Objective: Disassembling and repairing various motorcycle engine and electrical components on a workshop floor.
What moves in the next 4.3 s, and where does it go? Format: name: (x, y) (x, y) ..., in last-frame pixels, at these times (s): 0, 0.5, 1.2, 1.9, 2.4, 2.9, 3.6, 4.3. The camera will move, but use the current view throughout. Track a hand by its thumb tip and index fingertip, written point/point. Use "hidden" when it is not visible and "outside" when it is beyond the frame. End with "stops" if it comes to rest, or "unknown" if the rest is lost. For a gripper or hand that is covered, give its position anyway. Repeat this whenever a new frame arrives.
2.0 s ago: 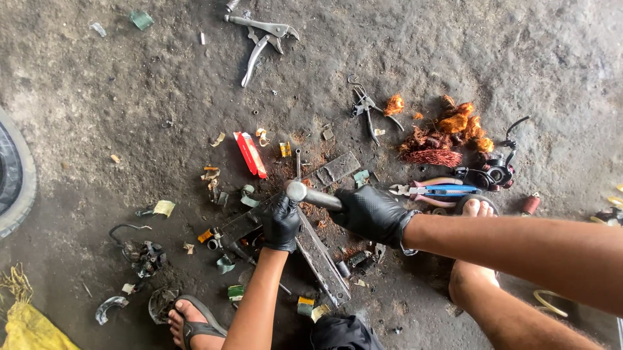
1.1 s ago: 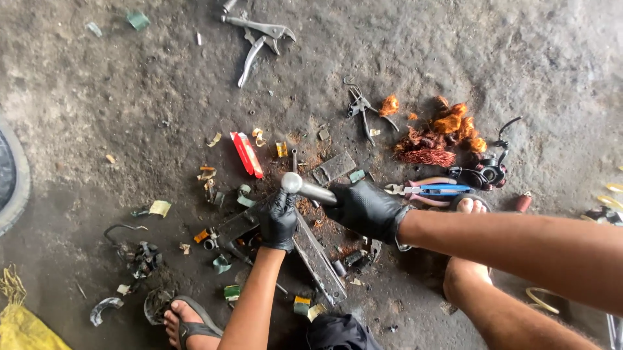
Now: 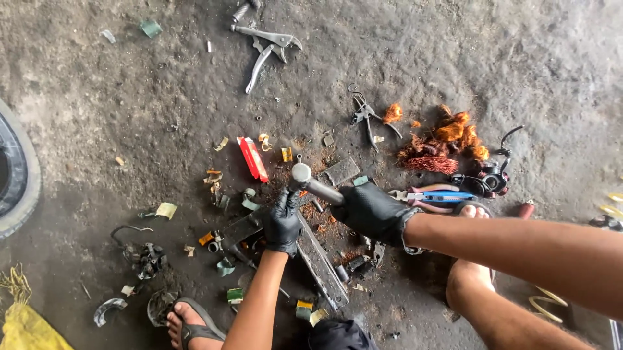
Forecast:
right hand: (335, 213)/(337, 208) (338, 215)/(343, 211) (338, 193)/(336, 211) (347, 219)/(349, 215) (344, 214)/(345, 208) (354, 204)/(351, 194) (333, 202)/(334, 211) (342, 189)/(341, 203)

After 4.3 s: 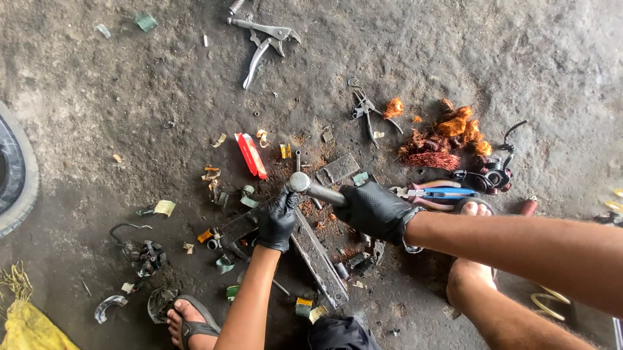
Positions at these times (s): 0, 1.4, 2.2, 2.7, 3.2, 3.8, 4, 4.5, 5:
steel hammer with metal handle: (323, 192) (323, 192) (317, 198) (336, 191) (323, 194) (327, 190) (324, 196) stops
right hand: (342, 189)/(341, 203) (341, 192)/(339, 206) (336, 210)/(340, 208) (352, 209)/(352, 209) (339, 193)/(337, 215) (339, 209)/(344, 202) (338, 216)/(339, 210) (331, 207)/(329, 206) (339, 194)/(339, 203)

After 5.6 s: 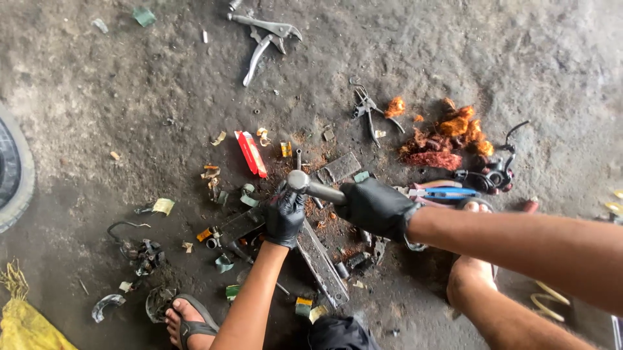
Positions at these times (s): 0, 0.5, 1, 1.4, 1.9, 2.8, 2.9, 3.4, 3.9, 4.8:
steel hammer with metal handle: (322, 192) (329, 188) (334, 192) (325, 192) (330, 193) (326, 198) (327, 200) (327, 202) (332, 192) (339, 190)
right hand: (339, 205)/(343, 207) (342, 207)/(346, 200) (349, 201)/(349, 208) (340, 212)/(345, 203) (346, 194)/(347, 209) (342, 211)/(341, 212) (342, 218)/(345, 209) (344, 218)/(347, 210) (342, 211)/(345, 204) (350, 209)/(355, 201)

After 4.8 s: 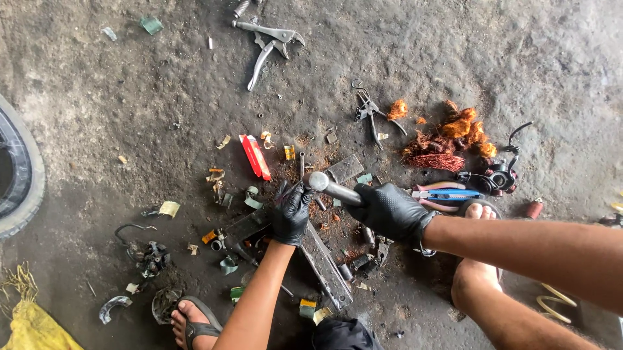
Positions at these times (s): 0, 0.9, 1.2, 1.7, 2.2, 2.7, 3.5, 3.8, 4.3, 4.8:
steel hammer with metal handle: (340, 192) (342, 191) (345, 191) (339, 190) (340, 192) (340, 192) (340, 186) (340, 189) (359, 198) (393, 250)
left hand: (309, 190)/(306, 185) (307, 183)/(309, 174) (309, 184)/(310, 174) (309, 185)/(310, 181) (307, 187)/(309, 181) (312, 184)/(315, 180) (308, 182)/(309, 176) (306, 184)/(307, 180) (306, 182)/(308, 174) (318, 205)/(314, 199)
right hand: (351, 210)/(356, 202) (356, 212)/(355, 205) (358, 212)/(360, 204) (349, 208)/(354, 202) (352, 211)/(354, 206) (349, 206)/(351, 206) (346, 202)/(354, 195) (350, 201)/(354, 195) (367, 209)/(368, 212) (406, 235)/(412, 251)

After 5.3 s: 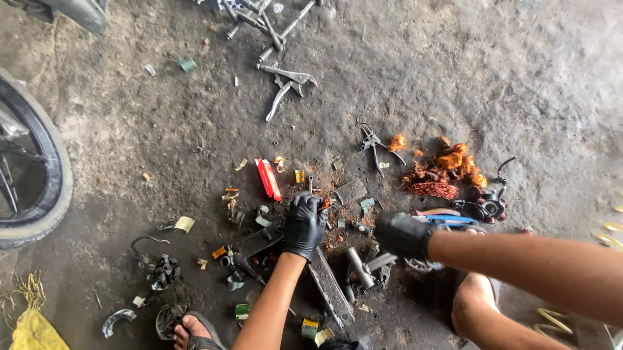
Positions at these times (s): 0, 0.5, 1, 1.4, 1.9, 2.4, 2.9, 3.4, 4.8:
small copper wire coil on metal core: (323, 204) (332, 179) (328, 181) (336, 218) (335, 229) (325, 229) (326, 238) (333, 235) (326, 241)
left hand: (322, 208)/(317, 199) (333, 184)/(328, 168) (326, 182)/(321, 162) (335, 221)/(335, 205) (326, 234)/(330, 217) (319, 233)/(322, 215) (314, 232)/(317, 217) (340, 263)/(332, 227) (322, 252)/(327, 242)
right hand: (383, 241)/(386, 240) (338, 168)/(338, 170) (337, 190)/(330, 180) (333, 228)/(334, 223) (338, 246)/(335, 239) (322, 253)/(323, 232) (340, 248)/(327, 242) (340, 240)/(331, 228) (326, 252)/(322, 237)

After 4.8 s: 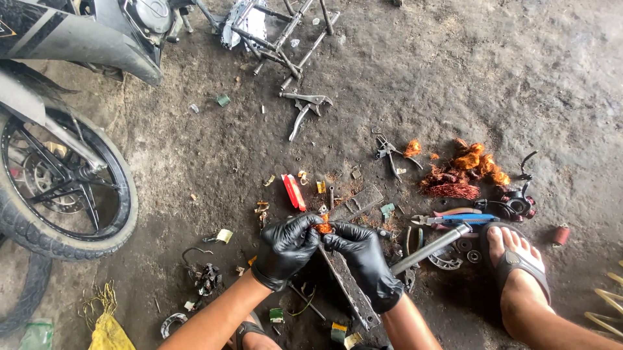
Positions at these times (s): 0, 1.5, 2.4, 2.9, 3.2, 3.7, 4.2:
left hand: (315, 227)/(316, 215) (315, 234)/(315, 218) (312, 231)/(312, 218) (316, 232)/(316, 217) (310, 233)/(308, 220) (318, 228)/(312, 218) (302, 220)/(302, 217)
right hand: (329, 238)/(326, 227) (324, 241)/(322, 235) (326, 238)/(318, 241) (324, 242)/(323, 234) (323, 244)/(322, 235) (326, 237)/(319, 226) (322, 235)/(316, 232)

